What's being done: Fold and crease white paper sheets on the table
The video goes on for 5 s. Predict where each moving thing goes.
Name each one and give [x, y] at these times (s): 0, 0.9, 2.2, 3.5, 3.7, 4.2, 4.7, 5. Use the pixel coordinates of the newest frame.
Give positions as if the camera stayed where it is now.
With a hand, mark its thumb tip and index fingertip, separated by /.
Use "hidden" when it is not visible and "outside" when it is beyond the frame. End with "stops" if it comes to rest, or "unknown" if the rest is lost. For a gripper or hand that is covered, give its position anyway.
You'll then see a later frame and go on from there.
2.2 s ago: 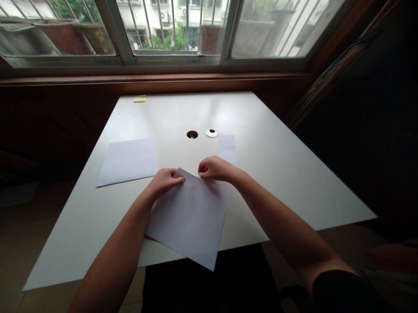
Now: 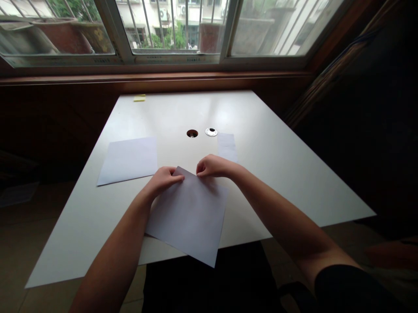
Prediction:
square white paper sheet: [189, 214] [190, 213] [189, 213] [188, 210] [188, 210] [188, 208] [192, 198] [193, 189]
narrow white paper strip: [227, 149] [227, 149] [227, 149] [227, 149] [227, 149] [227, 149] [235, 149] [253, 145]
left hand: [184, 178]/[180, 181] [184, 179]/[181, 181] [184, 179]/[182, 181] [183, 177]/[181, 179] [184, 177]/[180, 179] [183, 176]/[181, 178] [180, 171]/[177, 173] [175, 167]/[173, 165]
right hand: [201, 177]/[199, 178] [203, 175]/[200, 176] [203, 175]/[201, 176] [241, 148]/[239, 151] [242, 150]/[242, 146] [231, 164]/[227, 161] [225, 170]/[219, 161] [246, 163]/[240, 156]

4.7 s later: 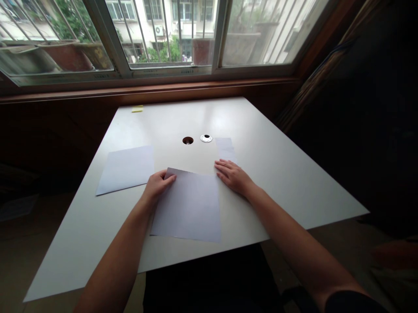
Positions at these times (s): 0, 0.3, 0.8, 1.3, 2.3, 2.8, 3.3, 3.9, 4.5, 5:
square white paper sheet: [188, 203] [189, 194] [188, 190] [137, 152] [131, 178] stops
narrow white paper strip: [226, 154] [243, 150] [259, 149] stops
left hand: [175, 177]/[173, 180] [171, 173]/[169, 171] [168, 172]/[159, 161] [104, 150]/[93, 152] [85, 212]/[101, 196] [118, 183]/[123, 176] [111, 185]/[119, 178] [112, 185]/[117, 178] [115, 186]/[122, 183] [115, 187]/[122, 180]
right hand: [219, 174]/[213, 166] [239, 167]/[233, 160] [246, 167]/[239, 161] [227, 176]/[219, 168] [204, 195]/[195, 188] [198, 155]/[193, 151] [196, 149]/[192, 144] [206, 148]/[204, 140] [197, 152]/[195, 145] [211, 167]/[204, 163]

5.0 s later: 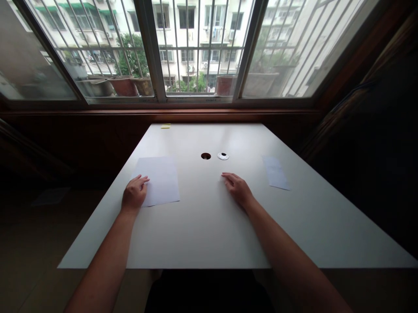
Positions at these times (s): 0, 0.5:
left hand: [144, 185]/[150, 181] [154, 190]/[164, 187]

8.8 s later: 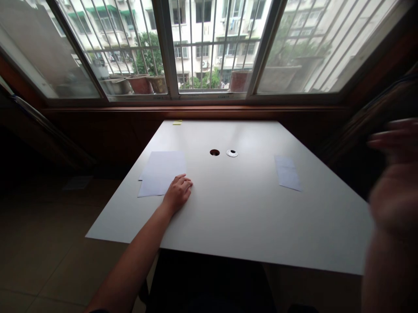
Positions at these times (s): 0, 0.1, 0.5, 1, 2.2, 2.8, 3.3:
narrow white paper strip: [287, 172] [287, 172] [292, 171] [305, 172] [309, 170] stops
left hand: [188, 188]/[193, 186] [188, 188]/[193, 186] [188, 187]/[194, 185] [188, 187]/[193, 185] [153, 185]/[157, 178] [163, 191]/[167, 181] [165, 194]/[170, 183]

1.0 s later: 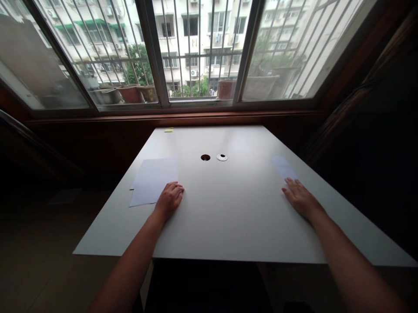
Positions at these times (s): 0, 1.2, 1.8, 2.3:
left hand: [180, 193]/[185, 191] [145, 194]/[149, 187] [156, 199]/[159, 188] [157, 202]/[162, 191]
right hand: [285, 190]/[286, 180] [218, 198]/[213, 187] [222, 197]/[215, 189] [222, 197]/[216, 189]

